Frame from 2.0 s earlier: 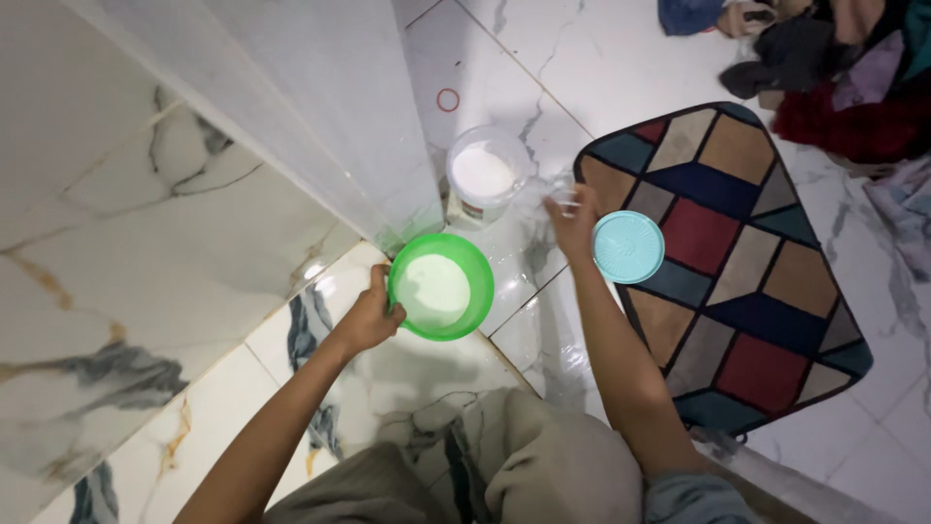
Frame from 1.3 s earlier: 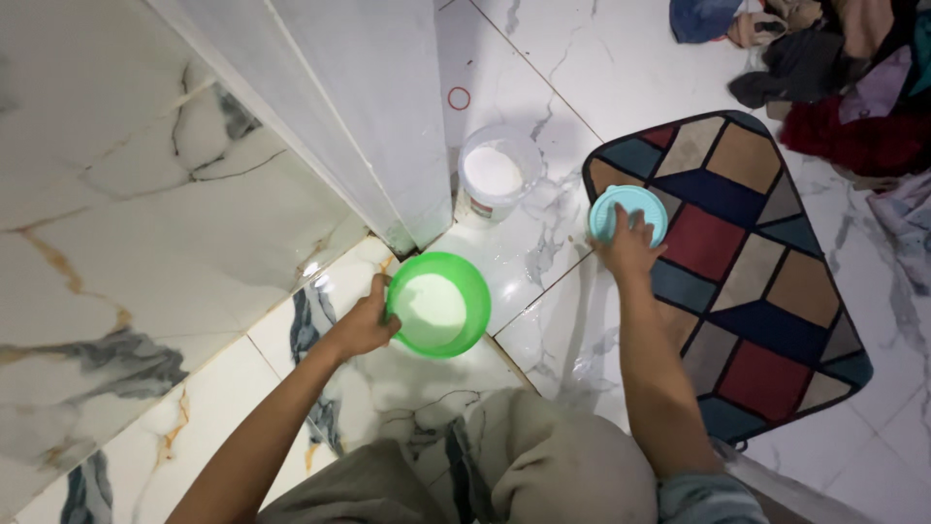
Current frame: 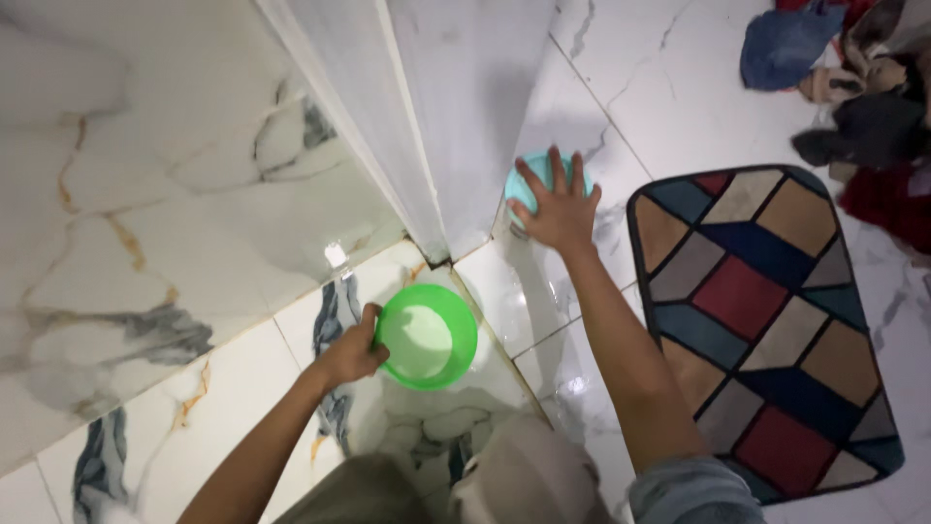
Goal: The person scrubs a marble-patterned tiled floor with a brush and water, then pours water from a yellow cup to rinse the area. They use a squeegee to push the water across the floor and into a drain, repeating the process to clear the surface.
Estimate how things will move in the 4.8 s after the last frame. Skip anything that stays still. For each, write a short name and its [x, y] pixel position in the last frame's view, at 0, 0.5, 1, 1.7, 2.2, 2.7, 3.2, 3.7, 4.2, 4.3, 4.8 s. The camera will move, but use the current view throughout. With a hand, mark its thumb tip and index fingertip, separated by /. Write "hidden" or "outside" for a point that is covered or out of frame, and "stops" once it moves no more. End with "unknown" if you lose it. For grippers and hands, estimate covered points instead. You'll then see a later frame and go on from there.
green plastic dipper: [426, 336] [418, 341] [387, 334] outside hidden hidden hidden hidden hidden hidden hidden
left hand: [384, 351]/[382, 318] [375, 359]/[370, 325] [344, 355]/[331, 313] outside unknown
right hand: [511, 202]/[523, 160] [522, 176]/[537, 136] [529, 194]/[546, 170] [332, 413]/[333, 371] outside unknown

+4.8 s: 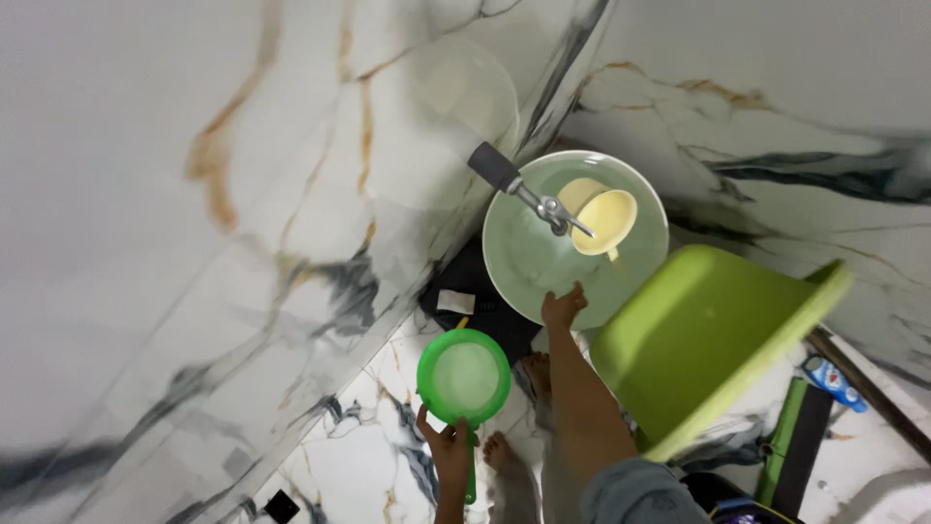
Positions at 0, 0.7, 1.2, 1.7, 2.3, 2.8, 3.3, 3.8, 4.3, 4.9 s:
green plastic dipper: [464, 378] [468, 320] [454, 335] [466, 338] [449, 372] [436, 378] [444, 377] [522, 445] outside outside
yellow cup with handle: [599, 218] [561, 203] [529, 237] [510, 280] [473, 325] [540, 279] [555, 279] [572, 292] stops
left hand: [463, 422]/[430, 404] [467, 355]/[435, 341] [459, 373]/[427, 361] [467, 378]/[436, 364] [457, 412]/[425, 398] [442, 420]/[408, 407] [445, 425]/[409, 407] [489, 491]/[465, 452] outside outside
right hand: [544, 287]/[571, 274] [564, 252]/[576, 243] [536, 268]/[542, 280] [531, 314]/[539, 306] [501, 362]/[516, 348] [547, 314]/[549, 323] [547, 306]/[567, 286] [539, 480]/[558, 455] outside outside

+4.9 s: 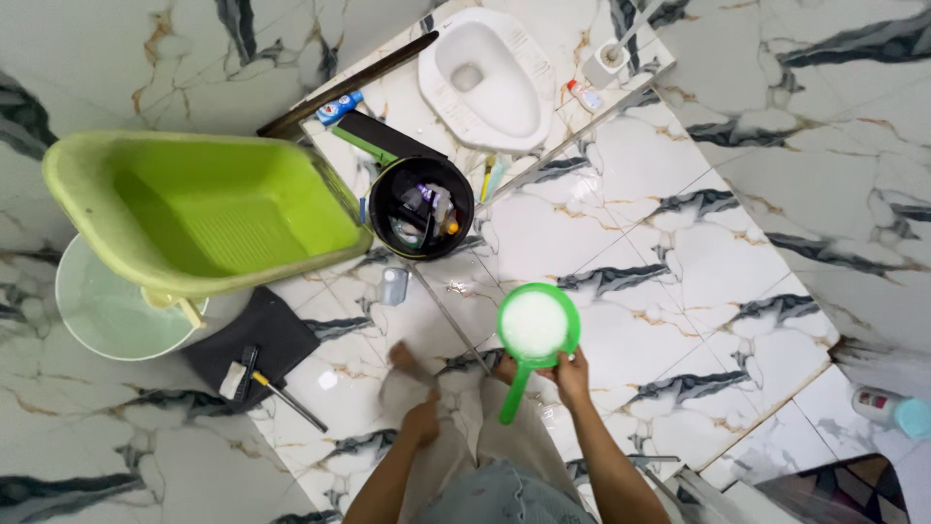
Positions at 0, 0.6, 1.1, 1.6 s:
green plastic dipper: [538, 327] [591, 263] [564, 250] [544, 238]
black bucket holding small items: [422, 208] [422, 208] [419, 214] [402, 321]
left hand: [452, 419]/[443, 403] [466, 304]/[453, 300] [421, 269]/[407, 267] [421, 380]/[409, 379]
right hand: [558, 345]/[558, 334] [598, 285]/[598, 277] [570, 271]/[569, 264] [553, 257]/[551, 251]

